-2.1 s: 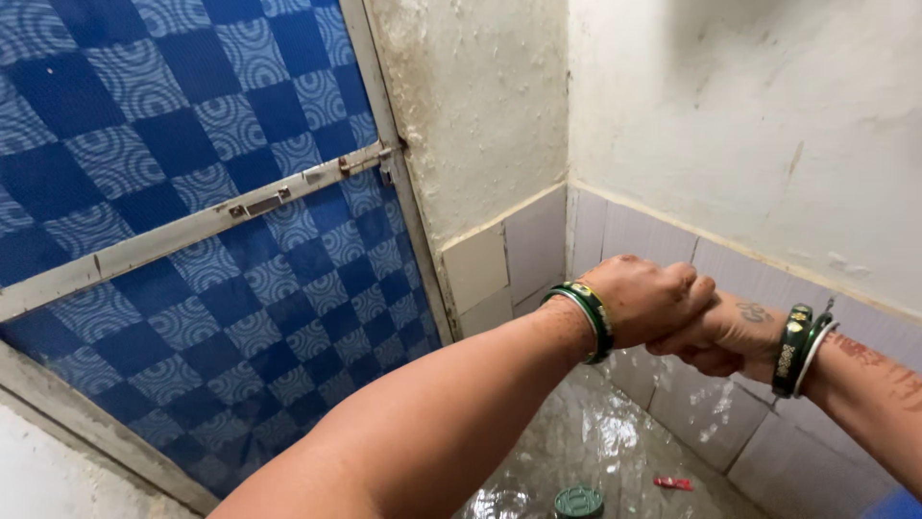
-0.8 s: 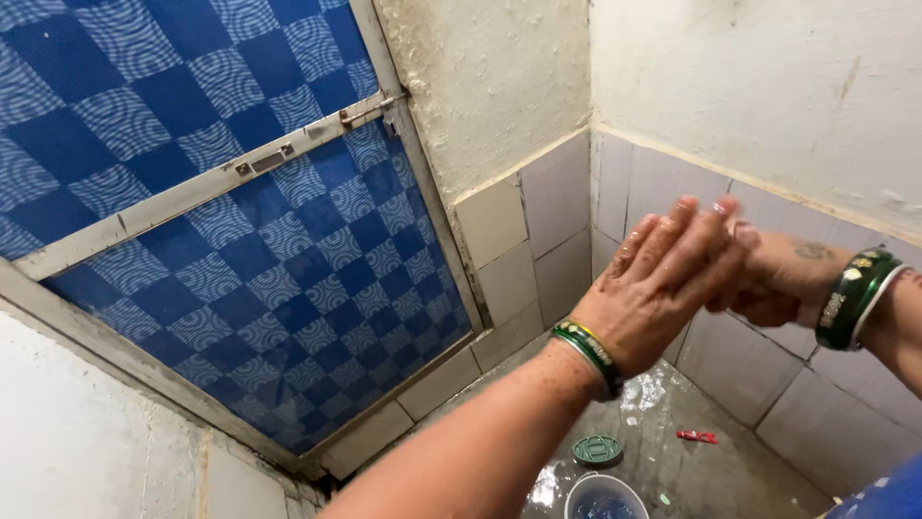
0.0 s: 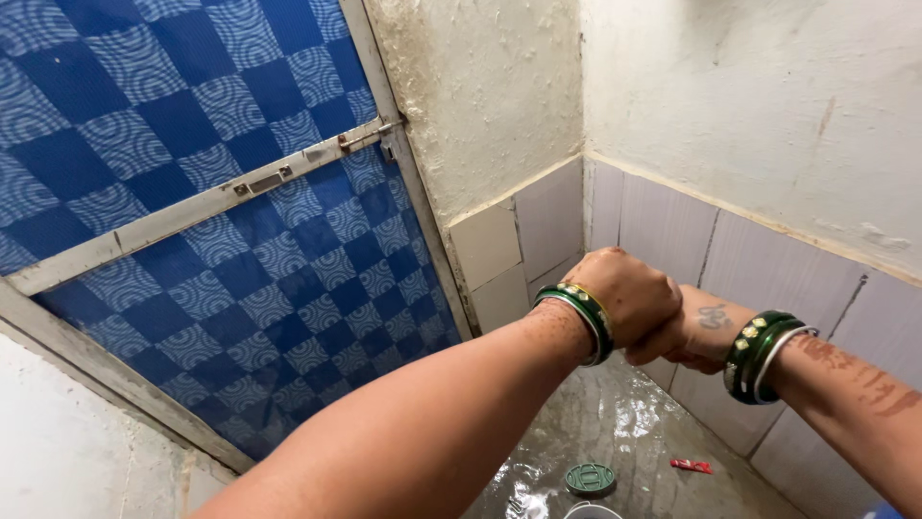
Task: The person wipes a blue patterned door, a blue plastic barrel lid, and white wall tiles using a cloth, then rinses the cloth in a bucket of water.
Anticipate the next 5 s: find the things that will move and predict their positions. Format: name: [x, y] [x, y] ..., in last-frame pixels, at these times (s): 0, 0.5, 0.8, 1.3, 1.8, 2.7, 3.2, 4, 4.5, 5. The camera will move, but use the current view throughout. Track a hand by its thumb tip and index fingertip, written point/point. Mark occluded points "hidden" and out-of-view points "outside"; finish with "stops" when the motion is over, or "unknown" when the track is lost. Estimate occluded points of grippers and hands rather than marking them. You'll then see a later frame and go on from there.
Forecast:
pink and white cloth: hidden hidden hidden [677, 270] hidden hidden hidden [673, 203] [774, 170] [762, 169]
left hand: [648, 322]/[632, 311] [643, 308]/[639, 309] [653, 316]/[644, 312] [668, 292]/[657, 238] [689, 313]/[762, 282] [691, 265]/[677, 248] [674, 273]/[665, 251] [672, 161]/[654, 167] [620, 177]/[629, 159] [668, 151]/[639, 124]
right hand: [634, 355]/[660, 345] [661, 317]/[667, 318] [669, 306]/[668, 298] [670, 281]/[679, 244] [674, 338]/[691, 329] [696, 285]/[705, 291] [690, 276]/[700, 267] [694, 208]/[702, 164] [855, 110]/[791, 115] [916, 88]/[822, 57]

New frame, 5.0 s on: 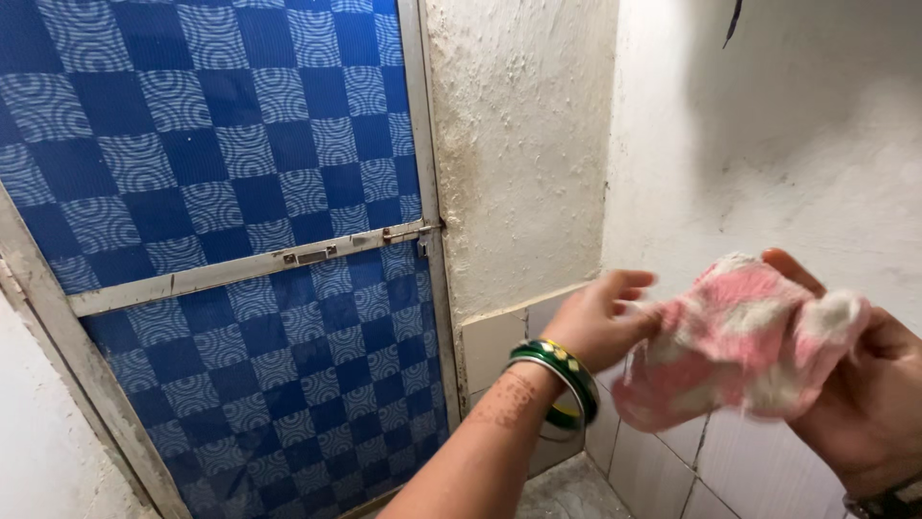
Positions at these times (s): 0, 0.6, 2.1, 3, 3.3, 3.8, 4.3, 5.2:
pink and white cloth: [742, 343] [720, 348] [511, 267] [496, 289] [528, 304] [632, 308] [651, 297] [633, 262]
left hand: [665, 310]/[644, 282] [673, 261]/[660, 270] [485, 249]/[507, 243] [458, 304]/[497, 277] [490, 317]/[527, 298] [608, 310]/[634, 301] [638, 295]/[635, 284] [613, 259]/[624, 257]
right hand: [856, 308]/[781, 270] [824, 294]/[799, 289] [497, 319]/[547, 267] [501, 309]/[531, 283] [529, 322]/[552, 296] [630, 324]/[654, 304] [678, 343]/[688, 300] [634, 270]/[650, 258]

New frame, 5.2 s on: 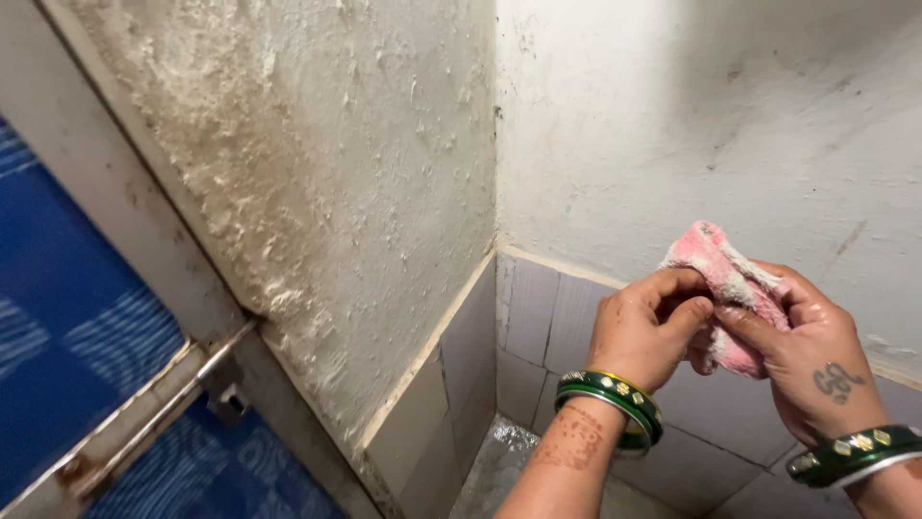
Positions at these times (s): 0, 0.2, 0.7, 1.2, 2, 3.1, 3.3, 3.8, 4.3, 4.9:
pink and white cloth: [723, 293] [718, 291] [670, 375] [701, 410] [739, 369] [799, 373] [817, 357] [779, 358] [772, 360] [717, 369]
left hand: [704, 304]/[702, 286] [698, 297]/[696, 275] [662, 380]/[659, 358] [679, 406]/[667, 381] [719, 382]/[736, 359] [772, 388]/[798, 364] [799, 383]/[814, 351] [761, 385]/[774, 354] [741, 373]/[765, 351] [716, 391]/[711, 362]
right hand: [727, 307]/[727, 270] [722, 301]/[722, 269] [689, 374]/[674, 351] [733, 402]/[730, 389] [732, 395]/[742, 369] [794, 401]/[808, 372] [818, 390]/[828, 359] [776, 383]/[785, 351] [754, 380]/[780, 352] [736, 391]/[717, 362]

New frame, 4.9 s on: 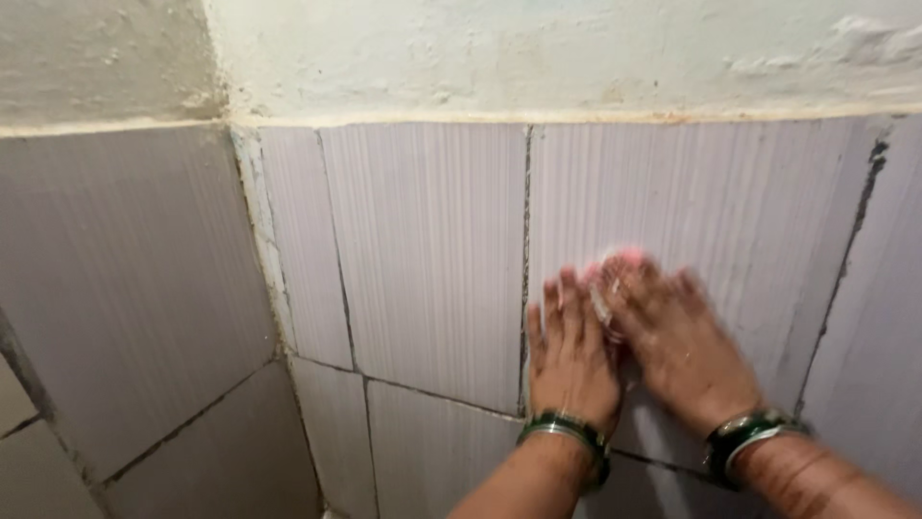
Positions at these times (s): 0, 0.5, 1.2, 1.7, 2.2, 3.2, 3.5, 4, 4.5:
pink and white cloth: [605, 285] [705, 287] [544, 352] [243, 338] outside [22, 405] outside outside outside
left hand: [617, 337]/[592, 271] [672, 329]/[698, 267] [505, 380]/[521, 354] [214, 381]/[211, 320] outside outside outside outside outside
right hand: [652, 328]/[600, 266] [732, 330]/[715, 250] [561, 368]/[550, 326] [251, 335]/[254, 307] outside [62, 342]/[107, 315] outside outside outside

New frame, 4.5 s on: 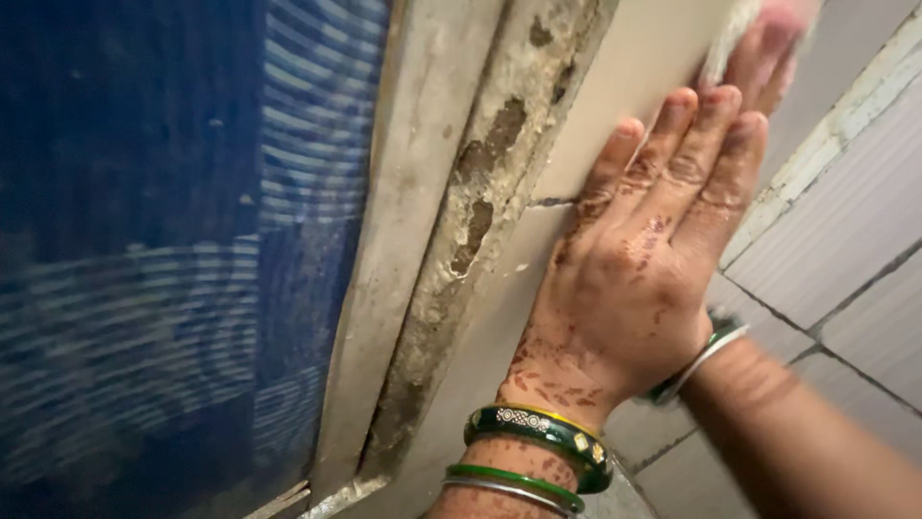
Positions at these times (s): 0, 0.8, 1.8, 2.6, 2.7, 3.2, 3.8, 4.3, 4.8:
pink and white cloth: [756, 43] outside outside [657, 122] hidden hidden hidden hidden outside
left hand: [690, 208]/[753, 67] [665, 154]/outside [637, 126]/outside [727, 216]/[618, 17] [687, 243]/[549, 3] [547, 96]/outside [491, 55]/outside [594, 85]/outside [750, 133]/outside
right hand: [639, 146]/[711, 74] outside [525, 138]/[541, 24] [461, 162]/outside [472, 113]/outside [591, 73]/outside [465, 44]/outside [555, 21]/outside [756, 26]/outside

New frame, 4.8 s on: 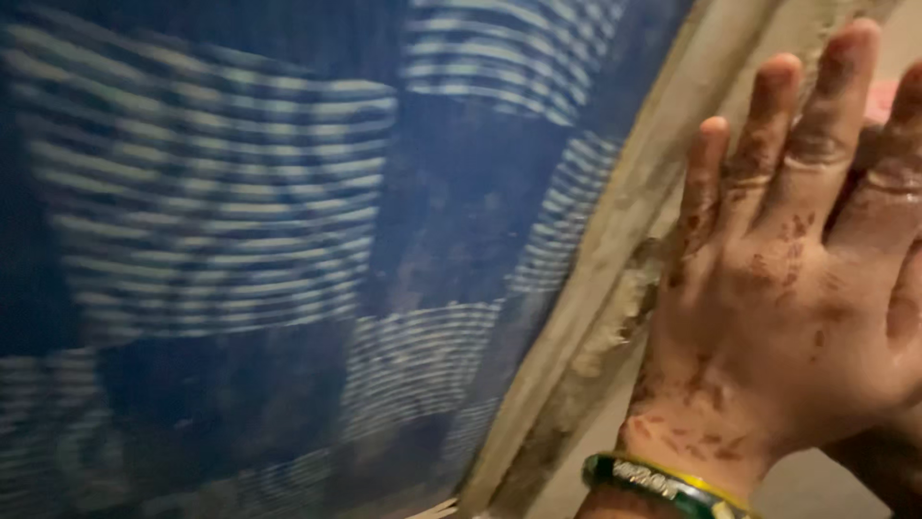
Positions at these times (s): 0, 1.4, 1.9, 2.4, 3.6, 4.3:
pink and white cloth: [879, 104] outside outside outside outside outside
left hand: [914, 248]/[916, 84] outside outside outside outside outside
right hand: [914, 181]/[852, 67] [882, 228]/outside outside outside outside outside

